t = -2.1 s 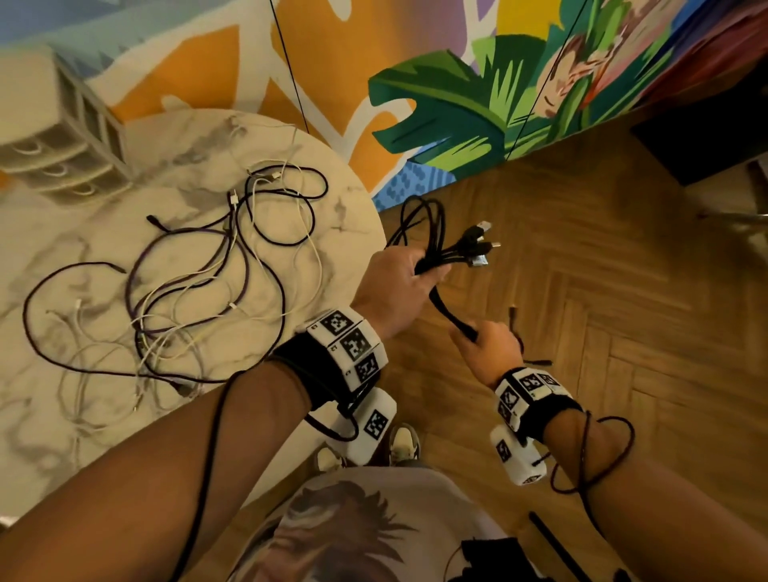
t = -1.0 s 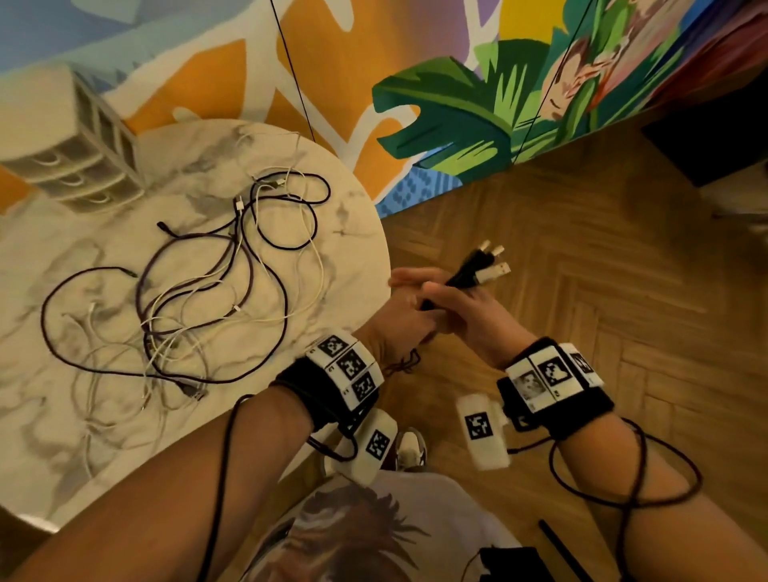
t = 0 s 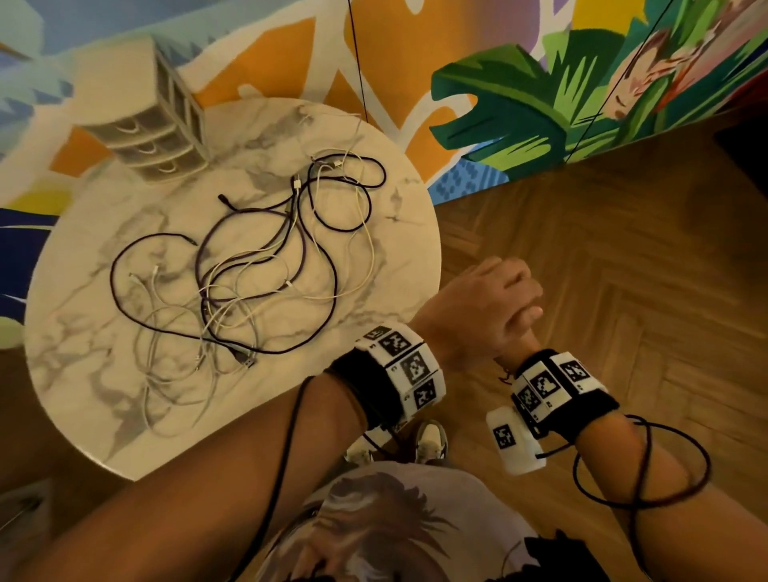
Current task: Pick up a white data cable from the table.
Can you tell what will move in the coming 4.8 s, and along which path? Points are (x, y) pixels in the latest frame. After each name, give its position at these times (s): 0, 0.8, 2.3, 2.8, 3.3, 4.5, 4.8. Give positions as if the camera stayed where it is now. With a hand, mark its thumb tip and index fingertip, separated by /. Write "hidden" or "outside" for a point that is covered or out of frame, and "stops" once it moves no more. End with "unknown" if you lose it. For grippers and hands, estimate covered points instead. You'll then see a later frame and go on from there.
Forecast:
bundle of mostly black cables: (506, 374) (431, 304) (397, 282) (494, 250) (559, 248) (550, 258) (570, 251)
black data cable: (138, 322) (132, 332) (214, 316) (284, 277) (380, 337) hidden hidden
left hand: (533, 306)/(532, 297) (248, 361)/(255, 349) (341, 307)/(344, 278) (213, 281)/(216, 293) (421, 431)/(412, 437) (568, 263)/(534, 282) (591, 249)/(554, 276)
right hand: (482, 315)/(477, 298) (405, 304)/(374, 326) (357, 267)/(349, 297) (470, 215)/(458, 259) (533, 212)/(522, 257) (507, 372)/(513, 387) (512, 370)/(520, 367)

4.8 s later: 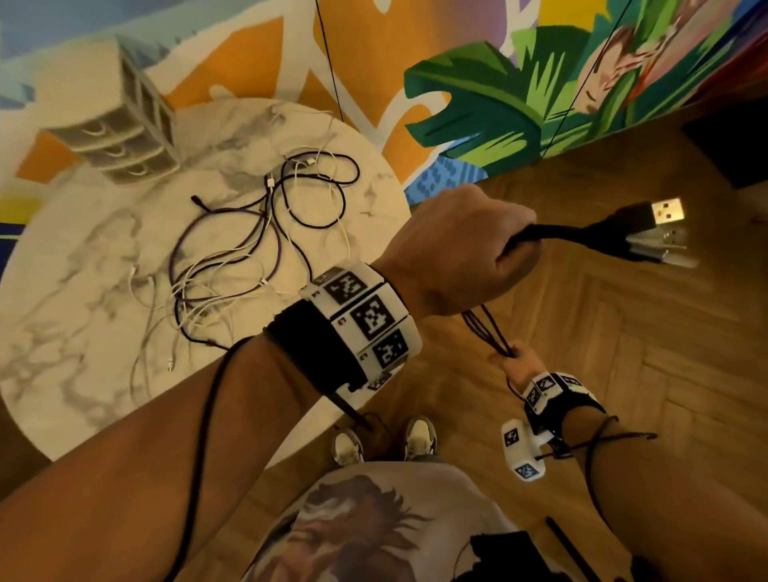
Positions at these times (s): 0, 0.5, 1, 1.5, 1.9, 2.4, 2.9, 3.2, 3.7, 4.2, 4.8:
bundle of mostly black cables: (533, 235) (522, 281) (487, 259) (430, 293) (418, 309) (361, 329) (339, 298) (336, 291) (384, 246) (398, 238) (382, 244)
white data cable: hidden hidden hidden hidden (277, 306) (291, 314) (318, 342) (308, 345) (319, 300) (308, 243) (298, 323)
left hand: (537, 224)/(503, 252) (496, 308)/(509, 292) (468, 248)/(459, 224) (400, 271)/(392, 260) (299, 345)/(284, 352) (298, 354)/(291, 349) (314, 379)/(310, 378) (296, 371)/(293, 373) (254, 381)/(265, 363) (176, 300)/(178, 314) (227, 261)/(220, 268)
right hand: (490, 357)/(498, 355) (468, 267)/(439, 265) (434, 264)/(421, 285) (396, 286)/(399, 317) (388, 300)/(398, 345) (330, 328)/(329, 369) (313, 307)/(303, 332) (300, 288)/(304, 320) (355, 229)/(351, 260) (363, 223)/(362, 255) (349, 224)/(333, 232)

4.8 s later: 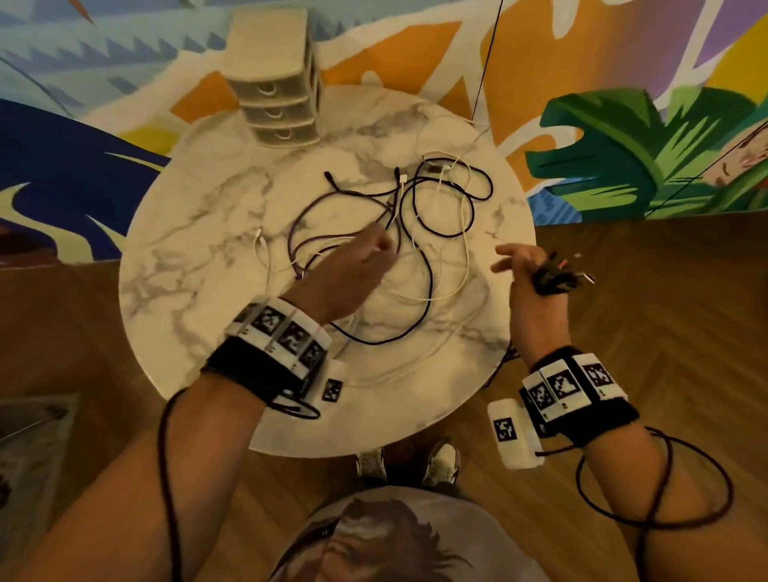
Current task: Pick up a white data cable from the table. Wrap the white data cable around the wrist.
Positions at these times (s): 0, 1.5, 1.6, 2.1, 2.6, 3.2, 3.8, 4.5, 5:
bundle of mostly black cables: (550, 281) (587, 248) (602, 247) (728, 256) (600, 285) (533, 298) (723, 300) outside outside
white data cable: (450, 336) (519, 311) (514, 313) (508, 305) (547, 269) (469, 326) (578, 390) (573, 359) outside
left hand: (398, 255)/(390, 260) (493, 339)/(513, 314) (501, 349)/(502, 342) (390, 323)/(379, 342) (550, 305)/(532, 310) (462, 338)/(443, 342) (521, 439)/(479, 446) (541, 406)/(519, 391) (758, 341)/outside
right hand: (520, 251)/(497, 253) (529, 215)/(536, 271) (546, 210)/(551, 270) (699, 205)/(679, 262) (558, 264)/(529, 290) (497, 280)/(477, 315) (694, 265)/(658, 300) outside/(734, 361) outside/(698, 322)

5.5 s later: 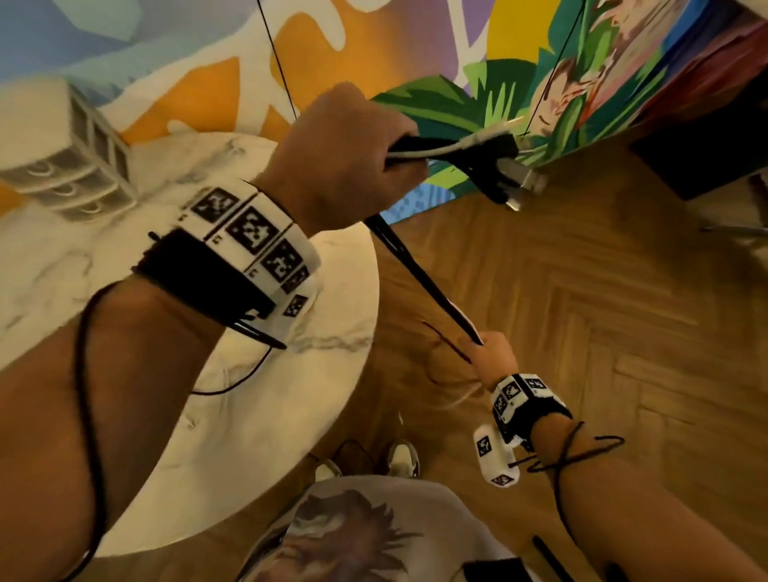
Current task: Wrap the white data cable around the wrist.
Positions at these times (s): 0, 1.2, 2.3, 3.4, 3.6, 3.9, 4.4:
bundle of mostly black cables: (420, 150) (438, 206) (419, 263) (368, 288) (352, 297) (328, 307) (276, 307)
white data cable: (422, 154) (440, 276) (398, 385) hidden hidden hidden hidden
white data cable: (192, 418) (192, 418) (192, 418) (72, 405) (47, 420) outside outside
left hand: (428, 138)/(389, 167) (442, 200)/(433, 224) (430, 276)/(431, 291) (190, 408)/(184, 425) (183, 398)/(171, 411) (128, 299)/(133, 304) (227, 266)/(229, 264)
right hand: (463, 338)/(470, 355) (462, 361)/(470, 375) (412, 283)/(392, 274) (337, 285)/(328, 328) (322, 296)/(315, 342) (290, 300)/(266, 322) (238, 306)/(228, 328)

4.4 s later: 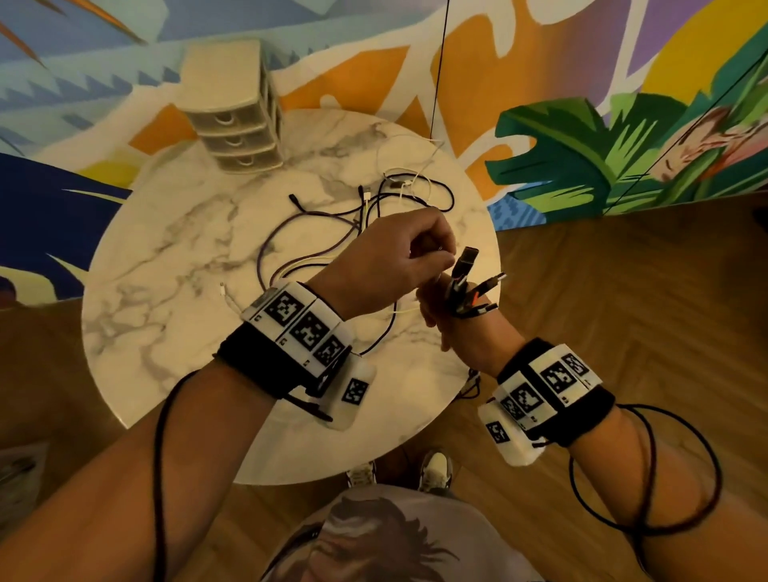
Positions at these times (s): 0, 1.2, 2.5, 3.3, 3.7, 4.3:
bundle of mostly black cables: (463, 300) (547, 268) (557, 246) (464, 247) (518, 237) (582, 236)
white data cable: (414, 294) (431, 325) (410, 272) (368, 281) (418, 282) (477, 248)
left hand: (448, 253)/(449, 251) (405, 355)/(403, 358) (319, 310)/(317, 316) (320, 317)/(322, 314) (307, 324)/(303, 298) (378, 262)/(363, 281)
right hand: (420, 289)/(417, 308) (496, 238)/(498, 289) (519, 218)/(479, 234) (432, 238)/(409, 258) (484, 222)/(462, 238) (541, 213)/(520, 234)

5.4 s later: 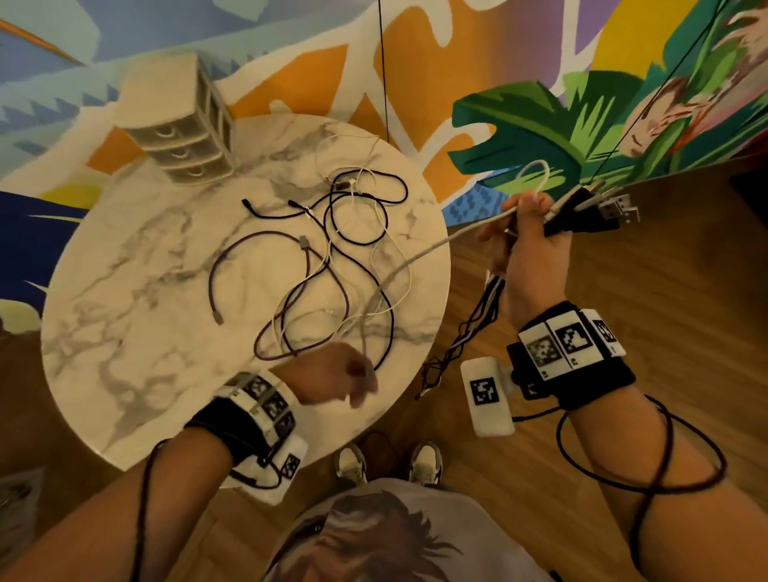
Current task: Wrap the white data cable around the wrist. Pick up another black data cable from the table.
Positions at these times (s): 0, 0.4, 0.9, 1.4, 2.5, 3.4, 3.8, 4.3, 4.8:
bundle of mostly black cables: (569, 218) (615, 269) (680, 297) (637, 262) (511, 320) (415, 334) (397, 332) (415, 317) (405, 312)
white data cable: (414, 258) (539, 275) (552, 364) (627, 256) (516, 310) hidden hidden hidden hidden
thin white data cable: (409, 283) (409, 283) (409, 283) (409, 283) (409, 283) (353, 317) (367, 364) (372, 318) (372, 303)
left hand: (369, 385)/(374, 391) (541, 294)/(520, 309) (535, 366)/(523, 332) (635, 281)/(627, 314) (496, 358)/(498, 331) (299, 363)/(295, 384) (329, 331)/(330, 343) (348, 334)/(342, 345) (370, 318)/(379, 320)
right hand: (533, 191)/(511, 211) (574, 245)/(547, 258) (640, 267)/(598, 284) (563, 314)/(545, 313) (474, 299)/(438, 332) (379, 331)/(362, 368) (360, 333)/(355, 363) (380, 306)/(357, 320) (373, 299)/(342, 312)

